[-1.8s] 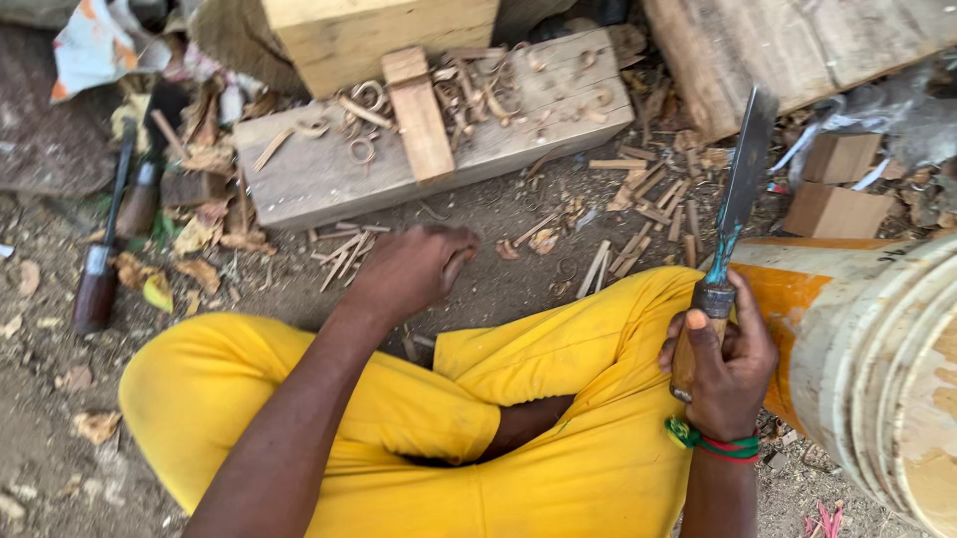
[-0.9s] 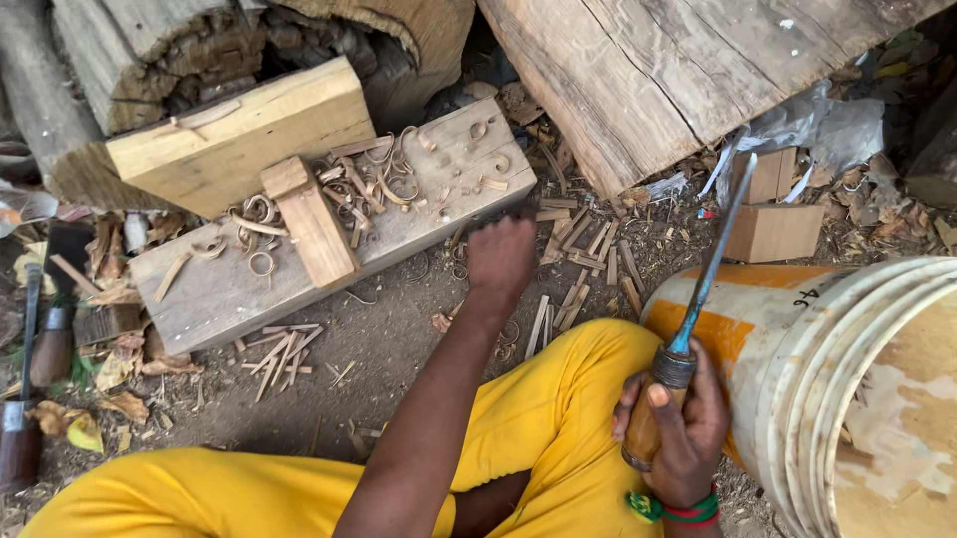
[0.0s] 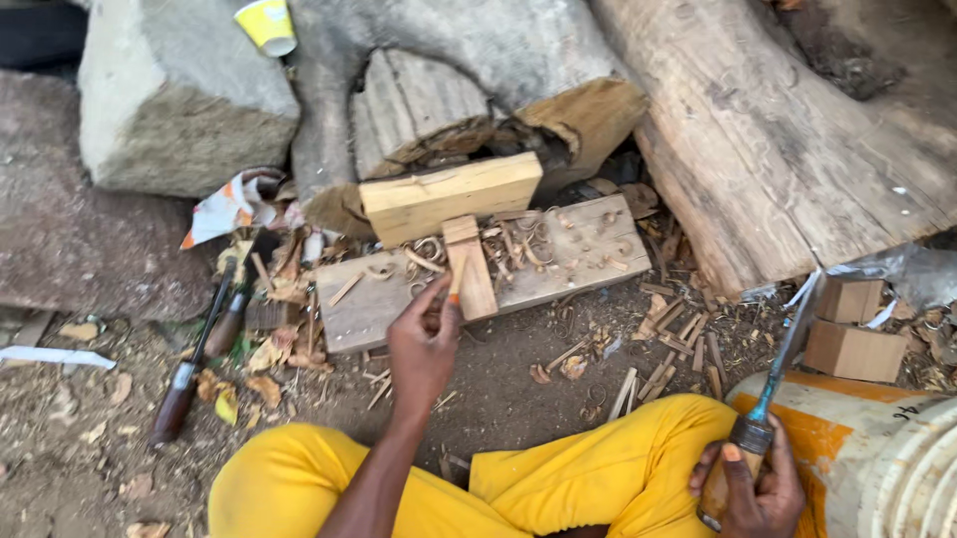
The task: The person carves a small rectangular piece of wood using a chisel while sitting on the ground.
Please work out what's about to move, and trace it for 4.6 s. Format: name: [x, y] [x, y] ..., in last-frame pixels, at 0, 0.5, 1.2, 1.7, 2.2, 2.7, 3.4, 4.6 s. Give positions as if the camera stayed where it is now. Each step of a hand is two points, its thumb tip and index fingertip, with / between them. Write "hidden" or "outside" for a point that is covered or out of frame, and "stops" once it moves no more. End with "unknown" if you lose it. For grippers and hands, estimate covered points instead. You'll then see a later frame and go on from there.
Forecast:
wide chisel with blue neck and wooden handle: [767, 396] [762, 405] [753, 392] [758, 386] [602, 397] [554, 392] stops
small thin pale wooden strip: [456, 278] [447, 276] [478, 268] [462, 261] [473, 270] [479, 274] [468, 299] [462, 277]
left hand: [455, 308]/[449, 276] [446, 299]/[443, 267] [493, 313]/[495, 284] [487, 306]/[485, 280] [464, 317]/[473, 274] [469, 293]/[480, 267] [456, 279]/[459, 262] [454, 274]/[453, 240]
right hand: [731, 446]/[750, 411] [726, 456]/[753, 415] [719, 447]/[741, 410] [716, 440]/[747, 408] [593, 460]/[600, 421] [546, 444]/[559, 408] [533, 437]/[552, 405] [534, 437]/[550, 404]

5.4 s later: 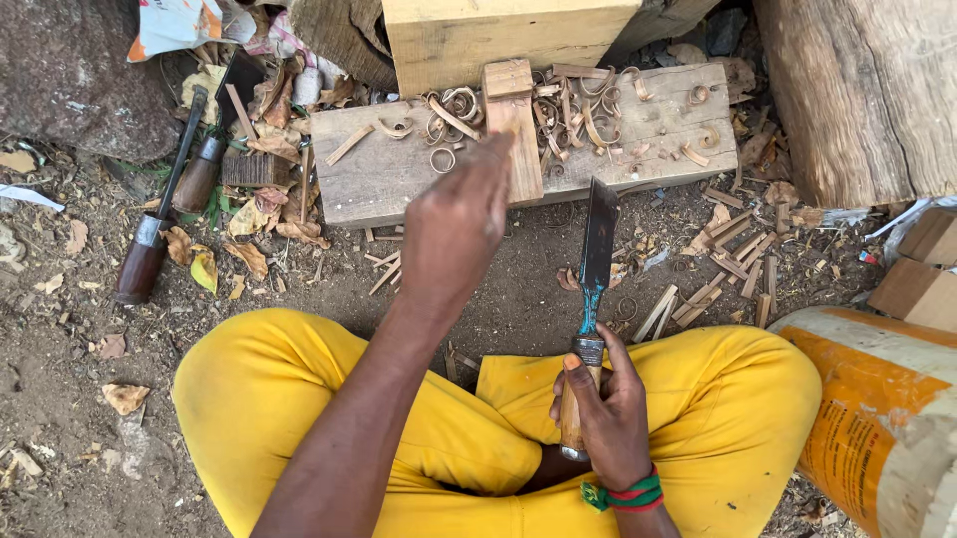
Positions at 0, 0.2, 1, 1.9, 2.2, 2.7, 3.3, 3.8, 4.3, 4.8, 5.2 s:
wide chisel with blue neck and wooden handle: [591, 311] [590, 306] [577, 304] [537, 308] [541, 306] [537, 308] [541, 307] stops
left hand: [504, 163]/[502, 140] [502, 193]/[517, 166] [492, 180]/[519, 164] [488, 190]/[513, 154] [488, 194]/[512, 156] [492, 195]/[512, 156] [495, 197]/[512, 153] [485, 192]/[511, 154] [496, 200]/[510, 155] [488, 190]/[510, 152] [487, 191]/[509, 154]
right hand: [570, 361]/[590, 324] [570, 358]/[588, 321] [563, 381]/[592, 330] [532, 382]/[553, 334] [532, 382]/[553, 336] [531, 381]/[549, 334] [534, 381]/[553, 333] [533, 380]/[551, 331] [536, 377]/[555, 331] stops

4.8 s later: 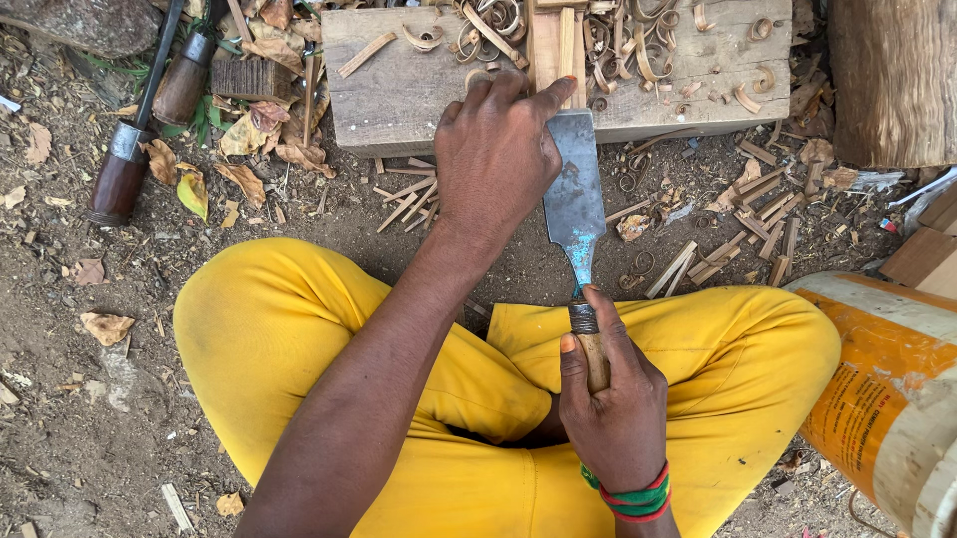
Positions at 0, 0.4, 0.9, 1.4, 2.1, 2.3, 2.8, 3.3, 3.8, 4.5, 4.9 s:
wide chisel with blue neck and wooden handle: [580, 257] [583, 254] [576, 253] [566, 221] [642, 252] [644, 280] [609, 260] [623, 256] [598, 263] [580, 265] [575, 261]
left hand: [529, 123]/[562, 80] [528, 125]/[560, 82] [585, 217]/[592, 182] [573, 191]/[588, 147] [456, 124]/[494, 94] [528, 109]/[556, 85] [549, 124]/[559, 92] [546, 123]/[561, 98] [535, 117]/[563, 101] [516, 123]/[558, 95] [516, 120]/[555, 93]
right hand: [567, 336]/[592, 289] [571, 330]/[593, 284] [572, 325]/[598, 282] [551, 292]/[574, 246] [619, 301]/[637, 247] [624, 337]/[643, 284] [586, 327]/[606, 281] [587, 334]/[621, 283] [573, 341]/[598, 295] [564, 337]/[587, 291] [561, 334]/[582, 288]

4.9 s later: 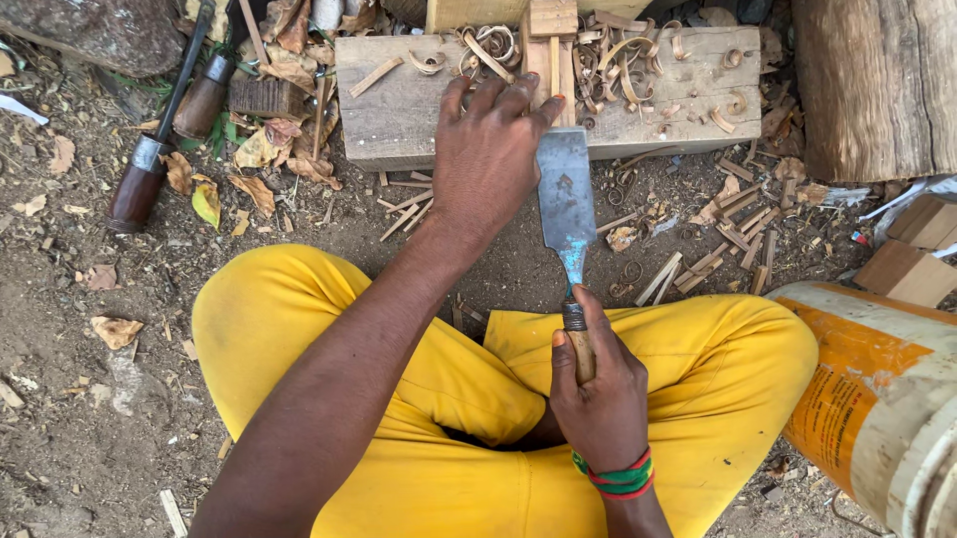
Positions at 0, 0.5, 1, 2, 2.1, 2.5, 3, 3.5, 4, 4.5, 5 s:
wide chisel with blue neck and wooden handle: [573, 262] [570, 260] [571, 256] [554, 163] [560, 163] [639, 227] [596, 266] [576, 257] [559, 239] [548, 168] [635, 255]
left hand: [515, 135]/[551, 110] [519, 140]/[547, 104] [520, 139]/[547, 103] [548, 144]/[552, 104] [544, 134]/[555, 95] [498, 85]/[525, 58] [525, 128]/[553, 88] [526, 121]/[548, 82] [534, 171]/[539, 145] [536, 135]/[541, 93] [524, 139]/[571, 114]
right hand: [560, 331]/[579, 287] [558, 330]/[578, 285] [561, 327]/[578, 283] [541, 238]/[564, 176] [550, 239]/[571, 188] [609, 285]/[638, 238] [582, 336]/[605, 294] [565, 322]/[584, 279] [545, 311]/[560, 261] [533, 243]/[545, 190] [610, 306]/[629, 263]

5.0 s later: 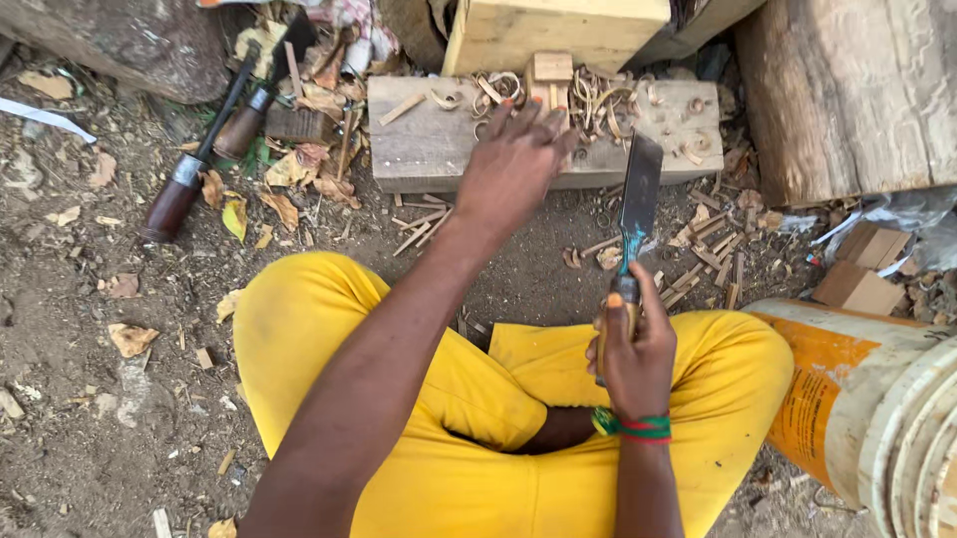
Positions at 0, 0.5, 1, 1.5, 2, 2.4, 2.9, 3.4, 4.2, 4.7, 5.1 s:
wide chisel with blue neck and wooden handle: [630, 254] [593, 265] [594, 261] [593, 265] [580, 260] [572, 246] [563, 181] [617, 265] [595, 264] [580, 262] [575, 260]
left hand: [530, 160]/[569, 140] [529, 160]/[550, 136] [517, 157]/[559, 128] [510, 157]/[551, 125] [519, 157]/[549, 120] [540, 219]/[550, 192] [539, 178]/[545, 132] [536, 163]/[559, 132] [528, 158]/[552, 136] [512, 159]/[551, 130] [518, 161]/[552, 128]
right hand: [611, 298]/[624, 263] [580, 320]/[590, 286] [579, 322]/[595, 279] [582, 324]/[598, 286] [571, 321]/[586, 279] [563, 310]/[577, 263] [550, 242]/[563, 197] [599, 323]/[615, 287] [586, 321]/[599, 289] [574, 322]/[585, 287] [569, 319]/[582, 285]

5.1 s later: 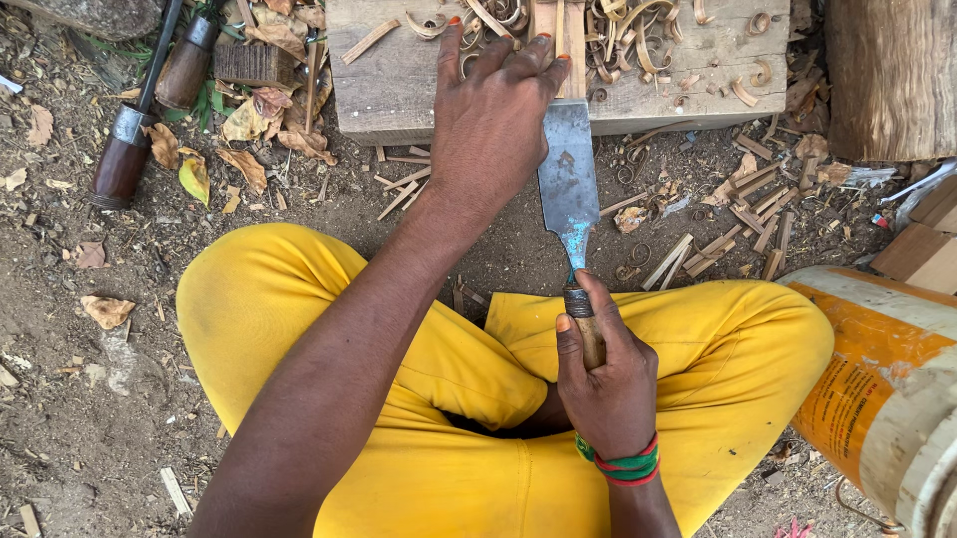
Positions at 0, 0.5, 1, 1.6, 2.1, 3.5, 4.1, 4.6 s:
wide chisel with blue neck and wooden handle: [576, 244] [580, 242] [611, 230] [585, 241] [557, 212] [615, 248] [597, 247] [583, 242]
left hand: [515, 109]/[559, 66] [520, 106]/[559, 63] [522, 106]/[555, 65] [548, 193]/[547, 161] [551, 165]/[556, 151] [515, 101]/[561, 69] [525, 101]/[555, 67] [506, 103]/[557, 66]
right hand: [563, 316]/[582, 275] [570, 314]/[586, 275] [613, 299]/[623, 262] [578, 310]/[591, 266] [545, 277]/[564, 236] [600, 316]/[623, 274] [582, 314]/[603, 274] [567, 315]/[591, 270]

